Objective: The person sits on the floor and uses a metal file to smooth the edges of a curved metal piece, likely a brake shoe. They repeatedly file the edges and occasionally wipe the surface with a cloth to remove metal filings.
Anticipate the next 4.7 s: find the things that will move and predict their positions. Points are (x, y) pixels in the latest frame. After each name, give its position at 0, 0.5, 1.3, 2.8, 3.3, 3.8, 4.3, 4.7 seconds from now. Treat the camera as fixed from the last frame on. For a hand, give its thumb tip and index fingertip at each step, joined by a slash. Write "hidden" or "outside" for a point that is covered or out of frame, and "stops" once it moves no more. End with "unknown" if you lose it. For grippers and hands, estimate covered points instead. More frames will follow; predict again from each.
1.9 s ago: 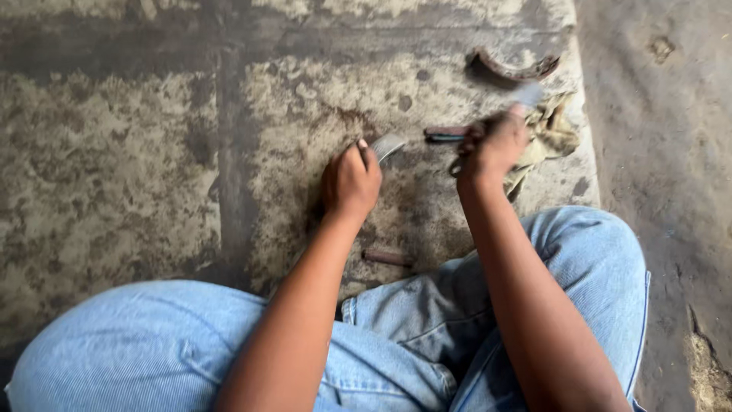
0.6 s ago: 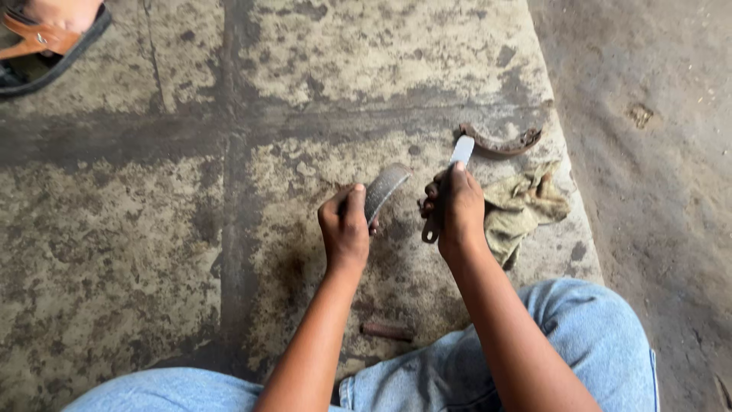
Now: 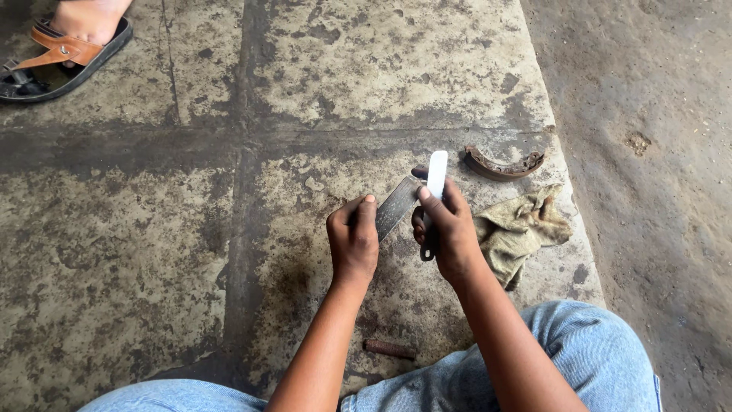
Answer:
curved brake shoe with grey lining: (395, 207) (395, 207) (386, 201) (351, 191) (328, 210) (338, 257) (348, 276) (365, 300)
flat silver serrated blade: (433, 200) (433, 202) (443, 209) (406, 243) (425, 282) stops
folded brown sandpaper: (390, 348) (390, 348) (390, 348) (390, 348) (378, 336) (373, 350) (414, 321) (456, 291)
left hand: (367, 197)/(371, 226) (371, 197)/(376, 228) (365, 195)/(394, 198) (341, 186)/(347, 178) (317, 194)/(326, 191) (323, 247)/(327, 249) (342, 280)/(342, 289) (320, 297)/(328, 274)
right hand: (424, 189)/(418, 171) (421, 194)/(422, 177) (455, 185)/(432, 184) (406, 238)/(414, 217) (385, 335)/(393, 327) (369, 342)/(380, 330) (404, 300)/(405, 286) (441, 277)/(447, 256)

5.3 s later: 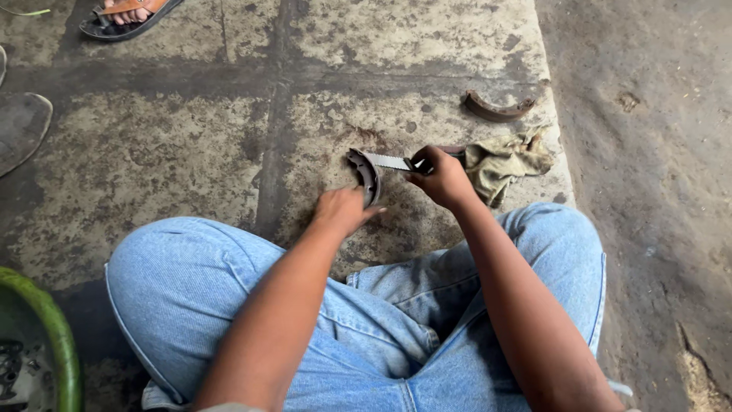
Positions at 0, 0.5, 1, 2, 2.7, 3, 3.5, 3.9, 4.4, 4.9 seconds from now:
curved brake shoe with grey lining: (369, 177) (372, 180) (374, 178) (387, 175) (381, 159) (378, 157) (376, 157) (377, 146) (385, 143) (380, 126)
folded brown sandpaper: (416, 167) (400, 196) (385, 180) (388, 144) (399, 128) (397, 151) (415, 126) (392, 121) stops
left hand: (381, 210)/(354, 201) (374, 184)/(361, 189) (372, 204)/(371, 204) (397, 167)/(387, 169) (376, 127)/(379, 144) (367, 130)/(381, 158) (364, 129)/(378, 142) (361, 114)/(380, 121) (377, 109)/(385, 136) (388, 108)/(387, 130)
right hand: (408, 178)/(418, 165) (391, 187)/(401, 190) (388, 177)/(396, 189) (399, 142)/(389, 150) (403, 136)/(395, 146) (396, 158)/(399, 157) (421, 146)/(424, 144) (400, 140)/(400, 144) (397, 141)/(400, 134) (399, 146)/(405, 145)

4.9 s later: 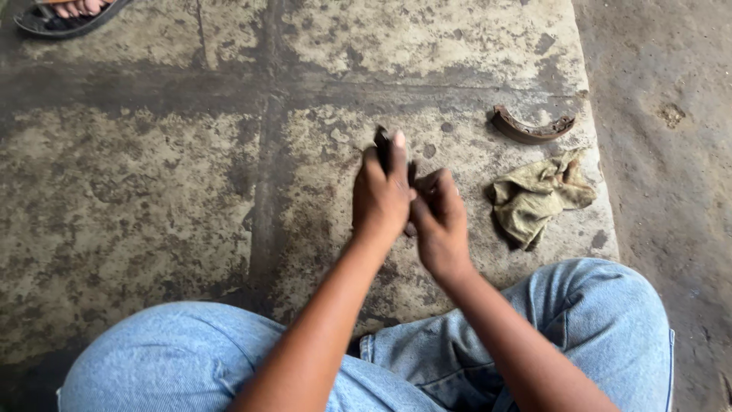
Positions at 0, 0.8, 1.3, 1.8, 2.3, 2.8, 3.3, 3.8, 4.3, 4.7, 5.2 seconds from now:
curved brake shoe with grey lining: (385, 154) (390, 185) (406, 185) (410, 193) (417, 195) (437, 207) (429, 205) (433, 203) (431, 198) (405, 178) (398, 172)
folded brown sandpaper: (412, 177) (409, 176) (436, 147) (439, 150) (424, 174) (456, 151) (448, 155) (446, 168) (442, 175) (491, 148) (455, 160)
left hand: (398, 135)/(394, 155) (359, 128)/(399, 147) (397, 134)/(427, 155) (392, 138)/(428, 158) (408, 146)/(440, 163) (422, 163)/(454, 175) (408, 149)/(438, 164) (416, 159)/(447, 179) (415, 156)/(442, 182) (392, 135)/(435, 148) (381, 122)/(432, 133)
right hand: (412, 187)/(420, 185) (414, 184)/(415, 169) (428, 167)/(444, 148) (430, 165)/(437, 166) (444, 177)/(445, 172) (456, 161)/(463, 162) (448, 172)/(453, 166) (451, 183)/(454, 177) (450, 184)/(450, 179) (483, 159)/(489, 158) (458, 165)/(456, 168)

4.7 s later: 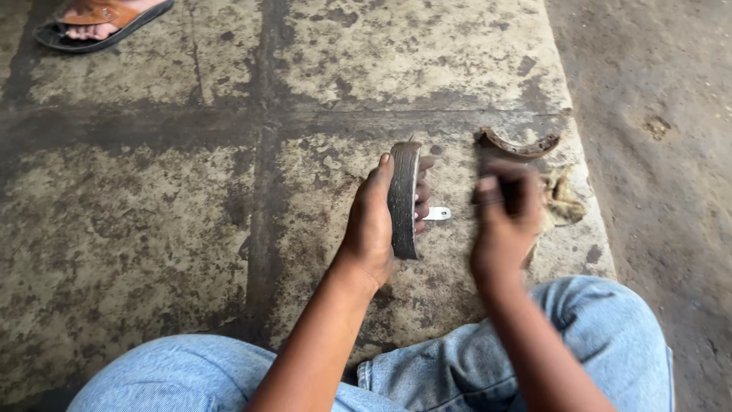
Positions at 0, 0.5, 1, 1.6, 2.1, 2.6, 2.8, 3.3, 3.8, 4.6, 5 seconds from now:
curved brake shoe with grey lining: (403, 200) (395, 195) (406, 200) (424, 204) (419, 225) (410, 227) (412, 223) (414, 223) (409, 227) (410, 228) (417, 226)
folded brown sandpaper: (486, 168) (450, 182) (424, 194) (434, 181) (420, 191) (414, 196) (421, 191) (430, 161) (423, 177) (422, 185) (422, 201)
left hand: (388, 160)/(432, 170) (376, 148)/(427, 156) (391, 156)/(434, 170) (402, 163)/(437, 186) (400, 171)/(433, 196) (390, 159)/(424, 179) (387, 160)/(424, 202) (389, 158)/(430, 191) (381, 159)/(426, 198) (381, 156)/(426, 196) (394, 155)/(436, 192)
right hand: (479, 179)/(485, 178) (453, 187)/(452, 189) (431, 205)/(434, 215) (439, 193)/(447, 222) (430, 193)/(444, 222) (427, 190)/(426, 215) (426, 194)/(430, 221) (433, 178)/(432, 208) (428, 193)/(430, 216) (428, 192)/(433, 220) (432, 198)/(442, 227)

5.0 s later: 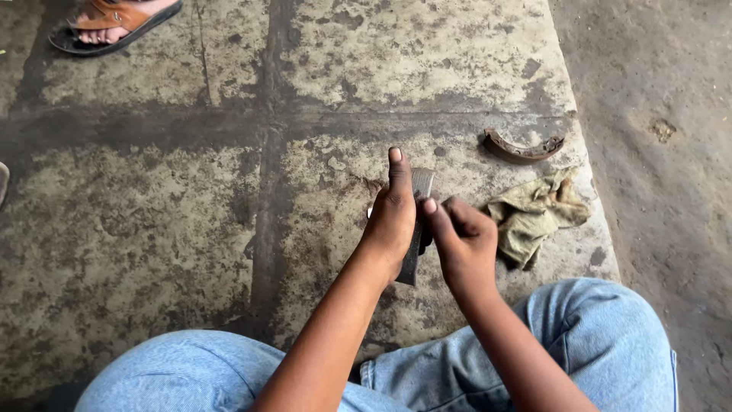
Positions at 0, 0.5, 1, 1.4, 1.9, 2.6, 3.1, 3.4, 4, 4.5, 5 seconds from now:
curved brake shoe with grey lining: (416, 225) (417, 232) (418, 231) (412, 218) (412, 213) (411, 200) (416, 201) (425, 214) (426, 222) (423, 212) (427, 222)
folded brown sandpaper: (422, 201) (431, 195) (480, 173) (491, 172) (426, 219) (406, 250) (410, 238) (438, 211) (451, 193) (425, 207) (442, 193)
left hand: (394, 156)/(436, 193) (395, 159)/(437, 204) (391, 160)/(447, 201) (402, 169)/(445, 195) (403, 168)/(444, 189) (404, 168)/(453, 195) (403, 170)/(447, 200) (415, 174)/(434, 212) (415, 175)/(443, 207) (412, 171)/(428, 207) (416, 175)/(433, 209)
right hand: (431, 198)/(441, 227) (440, 194)/(446, 224) (486, 176)/(475, 193) (506, 175)/(496, 207) (431, 219)/(456, 245) (403, 251)/(419, 240) (414, 238)/(439, 248) (434, 217)/(450, 230) (453, 194)/(475, 231) (433, 200)/(459, 229) (446, 190)/(459, 225)

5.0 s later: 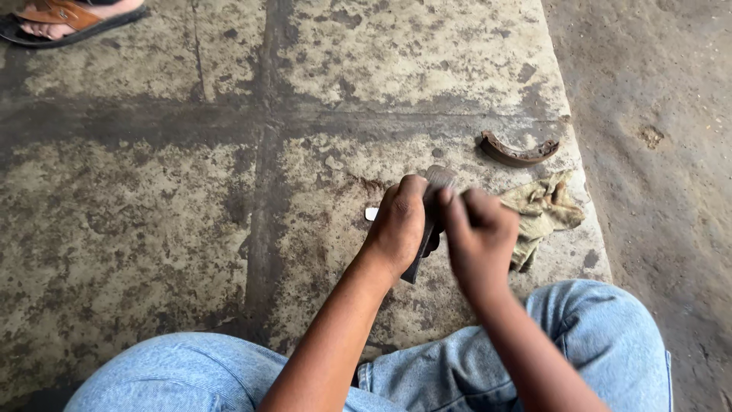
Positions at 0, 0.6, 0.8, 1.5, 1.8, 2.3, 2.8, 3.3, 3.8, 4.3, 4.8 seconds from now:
curved brake shoe with grey lining: (427, 222) (421, 217) (427, 209) (426, 208) (427, 215) (430, 209) (418, 211) (417, 232) (425, 234) (433, 220) (443, 211)
folded brown sandpaper: (441, 192) (436, 205) (445, 189) (432, 211) (440, 206) (429, 224) (417, 222) (443, 217) (435, 224) (454, 193) (464, 190)
left hand: (416, 175)/(432, 209) (410, 168)/(445, 196) (410, 164)/(445, 183) (413, 167)/(435, 208) (414, 171)/(445, 204) (417, 166)/(452, 189) (406, 166)/(444, 169) (414, 175)/(458, 200) (424, 178)/(454, 205) (428, 171)/(442, 215) (430, 178)/(449, 219)
right hand: (446, 189)/(458, 225) (447, 193)/(462, 225) (448, 192)/(461, 223) (445, 201)/(469, 233) (447, 198)/(475, 235) (436, 216)/(461, 237) (419, 225)/(440, 233) (458, 206)/(474, 226) (452, 206)/(474, 239) (465, 191)/(478, 229) (481, 184)/(490, 213)

